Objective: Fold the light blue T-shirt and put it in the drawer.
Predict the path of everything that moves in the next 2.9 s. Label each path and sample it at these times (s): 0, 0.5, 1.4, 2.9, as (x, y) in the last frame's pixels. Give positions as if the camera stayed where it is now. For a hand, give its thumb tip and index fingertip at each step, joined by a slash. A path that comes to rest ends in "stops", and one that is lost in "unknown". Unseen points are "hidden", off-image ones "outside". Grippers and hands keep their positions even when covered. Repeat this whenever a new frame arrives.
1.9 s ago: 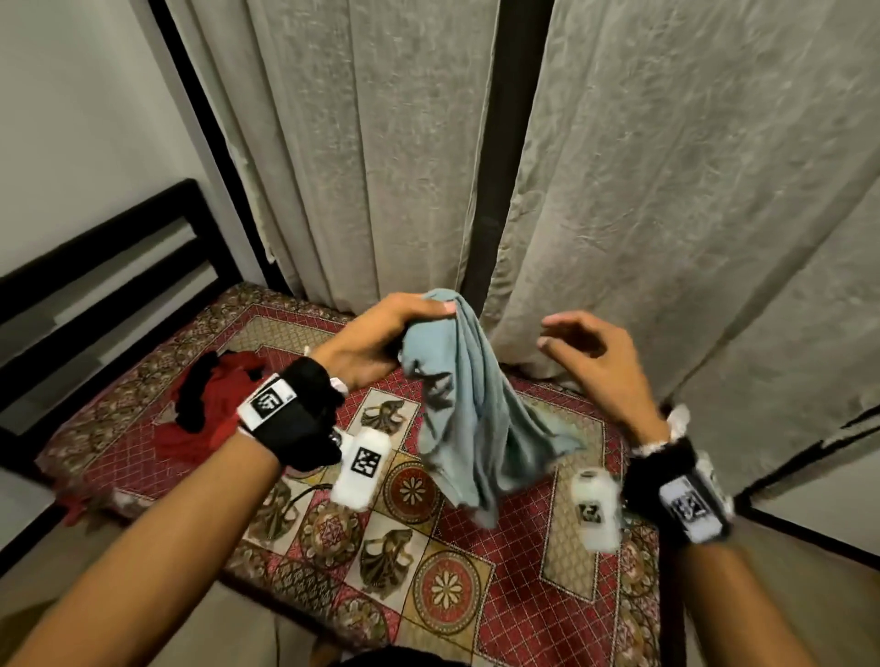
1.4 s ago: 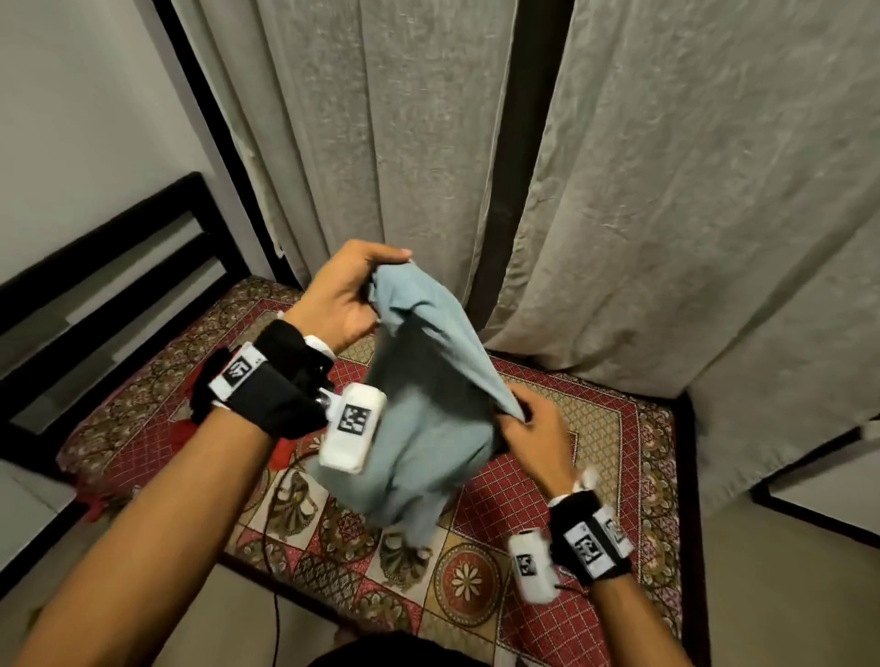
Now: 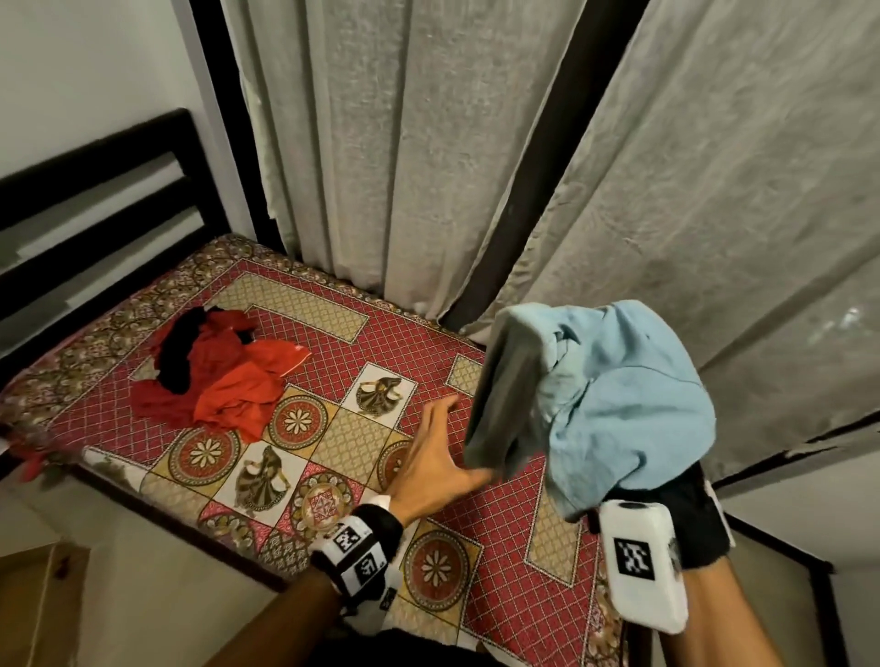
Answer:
light blue T-shirt: (486, 400) (504, 378) (404, 422) (564, 443)
left hand: (506, 474)/(467, 403) (450, 339)/(463, 356) (382, 431)/(402, 400) (477, 429)/(476, 428)

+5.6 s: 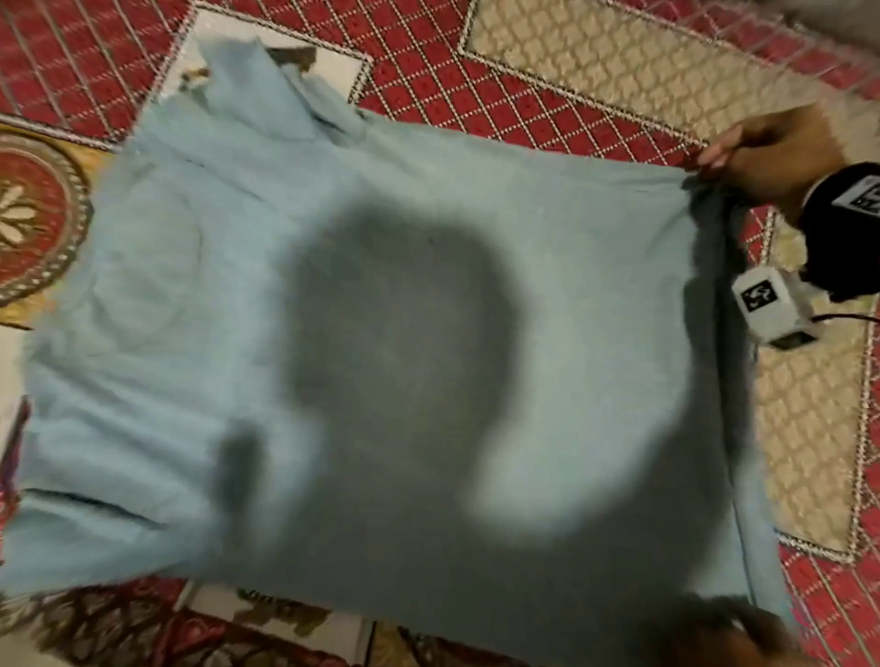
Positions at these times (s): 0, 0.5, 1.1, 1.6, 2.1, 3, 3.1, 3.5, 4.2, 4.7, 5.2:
light blue T-shirt: (406, 364) (428, 375) (411, 446) (412, 502) (402, 500) (421, 449) (425, 444) (430, 387) (448, 367) (437, 368) (420, 475)
right hand: (721, 160)/(705, 163) (788, 258)/(811, 257) (701, 643)/(720, 641) outside outside (710, 555)/(724, 514) (701, 486)/(726, 413) (729, 349)/(740, 293) (738, 238)/(746, 228) (779, 241)/(790, 229) (839, 476)/(859, 484)

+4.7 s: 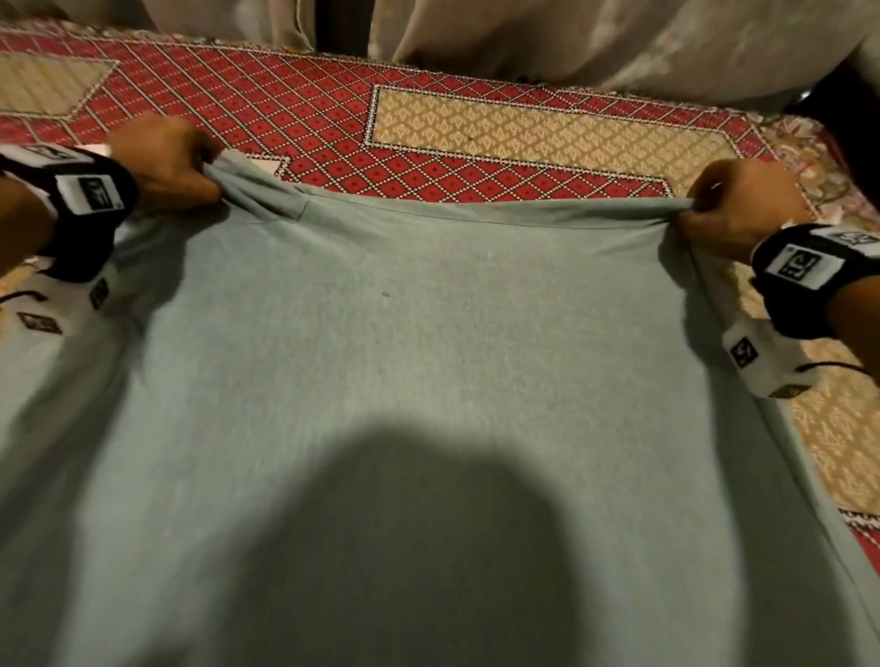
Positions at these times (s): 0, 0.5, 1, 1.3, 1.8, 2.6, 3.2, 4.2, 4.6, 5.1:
light blue T-shirt: (406, 433) (389, 527) outside outside outside outside (343, 644) (381, 612) (419, 635) outside
left hand: (221, 196)/(210, 183) outside outside outside outside outside/(27, 407) (2, 490)/(40, 385) outside outside outside
right hand: (692, 221)/(695, 209) (879, 387)/outside outside outside outside outside outside (790, 432)/(781, 427) (821, 440)/(793, 425) (794, 478)/(752, 412)

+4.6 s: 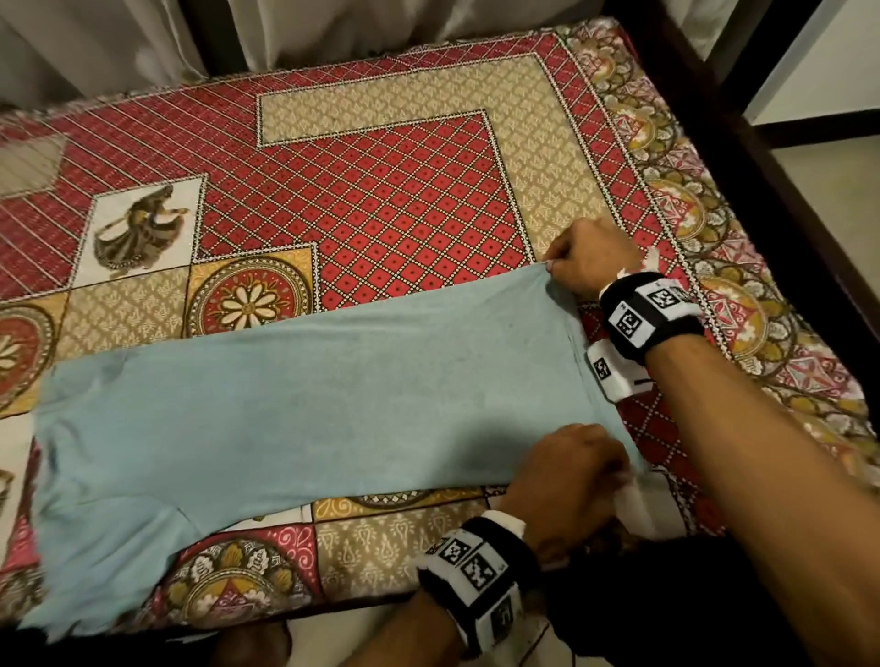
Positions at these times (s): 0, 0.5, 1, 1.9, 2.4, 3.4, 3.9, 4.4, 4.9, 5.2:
light blue T-shirt: (323, 410) (317, 413) (322, 412) (264, 443) (256, 450) (182, 487) (269, 427) (248, 433) (230, 432) (222, 444)
left hand: (615, 476)/(617, 471) (583, 490)/(614, 468) (292, 379)/(255, 328) (78, 569)/(30, 558) (97, 621)/(84, 611) outside/(21, 464) (121, 485)/(127, 423) (157, 496)/(155, 422) (53, 475)/(46, 424) (42, 549)/(34, 549)
right hand: (556, 264)/(548, 260) (484, 281)/(494, 256) (486, 318)/(524, 260) (346, 490)/(367, 434) (127, 579)/(130, 598) (155, 499)/(165, 495) (165, 514)/(218, 443) (157, 530)/(213, 443) (111, 465)/(162, 398) (175, 573)/(197, 566)

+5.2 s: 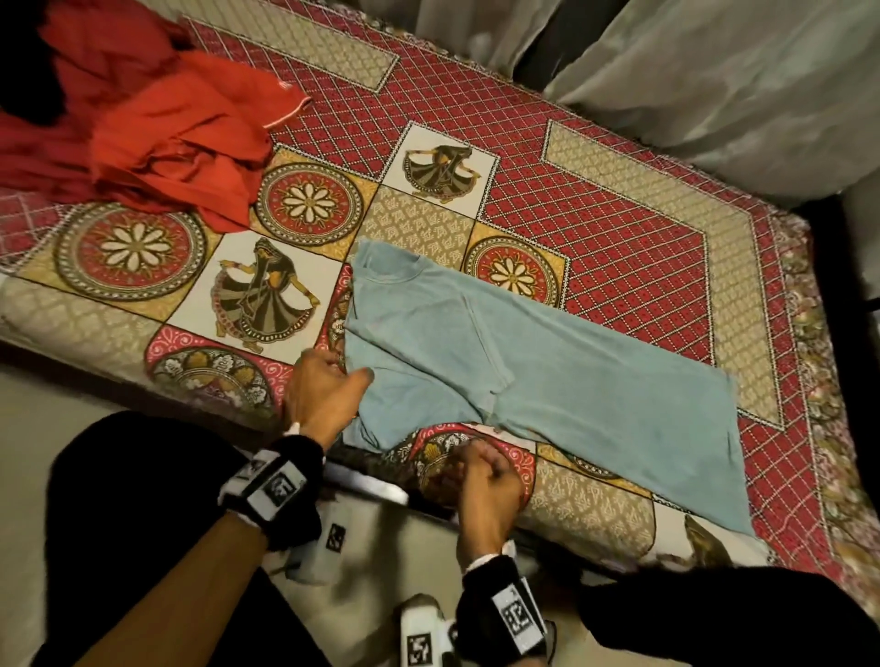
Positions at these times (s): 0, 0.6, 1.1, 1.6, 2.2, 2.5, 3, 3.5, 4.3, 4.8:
light blue T-shirt: (536, 374) (560, 393) (558, 395) (556, 391) (556, 385) (564, 384) (545, 371) (549, 371) (534, 369) (545, 376)
left hand: (371, 373)/(343, 367) (371, 390)/(366, 407) (404, 418)/(398, 415) (394, 393)/(406, 388) (382, 382)/(385, 372) (451, 282)/(456, 287) (469, 345)/(462, 301) (475, 330)/(483, 291) (562, 469)/(576, 422) (695, 540)/(703, 489)
right hand: (461, 440)/(458, 442) (439, 406)/(437, 414) (442, 417)/(434, 424) (458, 390)/(454, 424) (468, 414)/(456, 418) (518, 360)/(493, 358) (455, 396)/(498, 368) (451, 393)/(505, 371) (662, 358)/(685, 339) (725, 374)/(723, 363)

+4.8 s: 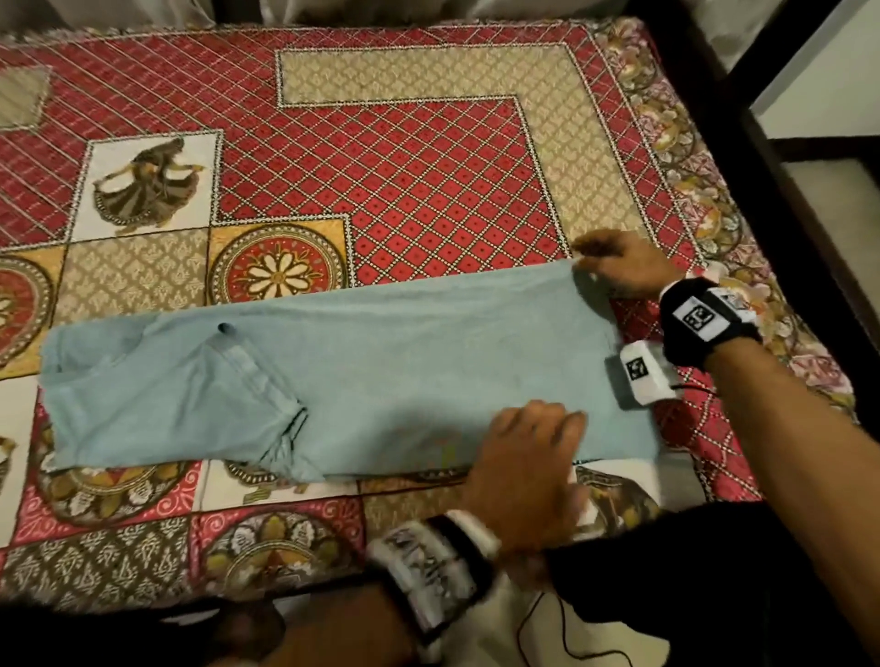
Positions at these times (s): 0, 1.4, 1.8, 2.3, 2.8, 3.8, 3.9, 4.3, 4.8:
light blue T-shirt: (357, 378) (259, 394) (275, 388) (315, 397) (479, 414) (337, 421) (338, 418) (349, 415) (333, 421)
left hand: (584, 503)/(580, 429) (348, 479)/(335, 440) (490, 456)/(462, 423) (540, 457)/(514, 466) (732, 509)/(684, 530) (276, 323)/(266, 290) (263, 309)/(259, 307) (268, 298)/(260, 325) (246, 472)/(208, 479)
right hand: (577, 263)/(574, 249) (399, 259)/(405, 265) (431, 280)/(450, 292) (471, 301)/(491, 300) (636, 285)/(664, 285) (423, 329)/(429, 309) (438, 316)/(446, 324) (461, 323)/(464, 335) (423, 462)/(451, 477)

